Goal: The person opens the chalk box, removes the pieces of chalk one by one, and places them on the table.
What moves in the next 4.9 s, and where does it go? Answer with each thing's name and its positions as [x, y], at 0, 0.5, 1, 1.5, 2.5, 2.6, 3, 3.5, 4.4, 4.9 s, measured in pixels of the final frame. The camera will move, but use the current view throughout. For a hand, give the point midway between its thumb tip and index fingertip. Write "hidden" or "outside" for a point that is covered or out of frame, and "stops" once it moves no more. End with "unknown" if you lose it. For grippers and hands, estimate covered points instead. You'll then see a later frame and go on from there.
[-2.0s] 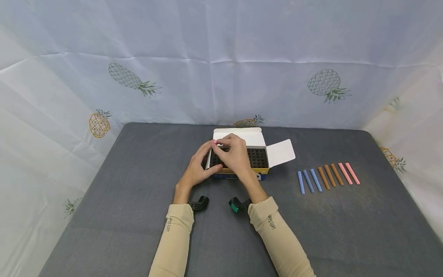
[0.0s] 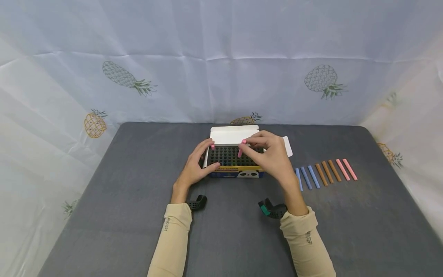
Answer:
magenta chalk stick: [242, 148] [248, 148] [259, 146] [275, 144] [291, 142] [292, 141] [303, 140] [310, 140] [332, 145] [345, 145]
right hand: [242, 146] [248, 145] [261, 143] [278, 141] [295, 138] [297, 138] [309, 137] [317, 136] [341, 139] [353, 139]

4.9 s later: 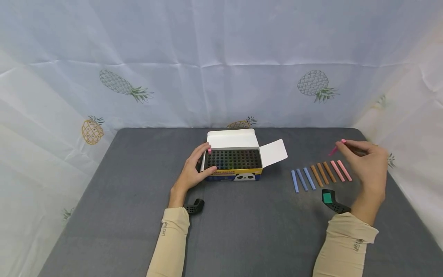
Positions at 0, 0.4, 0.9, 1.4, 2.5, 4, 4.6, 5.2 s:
magenta chalk stick: [337, 148] [351, 154] [358, 165] [361, 173] [349, 167] stops
right hand: [345, 142] [360, 149] [365, 160] [367, 167] [353, 162] [357, 155] [349, 145] [330, 135]

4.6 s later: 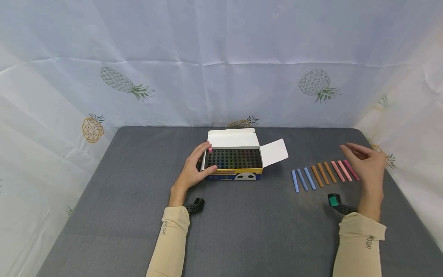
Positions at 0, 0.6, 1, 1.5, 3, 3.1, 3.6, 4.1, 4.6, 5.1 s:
right hand: [350, 146] [332, 136] [318, 135] [305, 135] [268, 137] [264, 137] [248, 137] [230, 141] [213, 145] [209, 149]

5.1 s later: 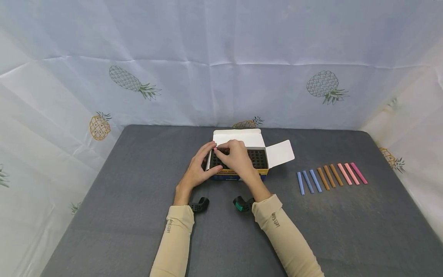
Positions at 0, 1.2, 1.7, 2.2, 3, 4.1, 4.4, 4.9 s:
magenta chalk stick: [215, 151] [215, 147] [217, 146] [224, 145] [238, 151] [260, 144] [269, 142] [284, 140]
right hand: [214, 149] [213, 143] [214, 141] [221, 140] [236, 148] [262, 139] [271, 138] [287, 135]

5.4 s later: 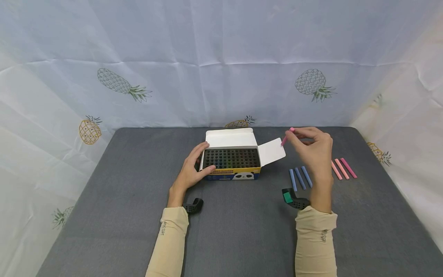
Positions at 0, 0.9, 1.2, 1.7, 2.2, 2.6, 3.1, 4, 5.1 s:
magenta chalk stick: [287, 138] [306, 137] [310, 139] [321, 142] [343, 149] [358, 162] [362, 170] [354, 164] [351, 165]
right hand: [291, 131] [311, 132] [316, 133] [328, 136] [351, 145] [365, 157] [367, 166] [358, 159] [356, 160]

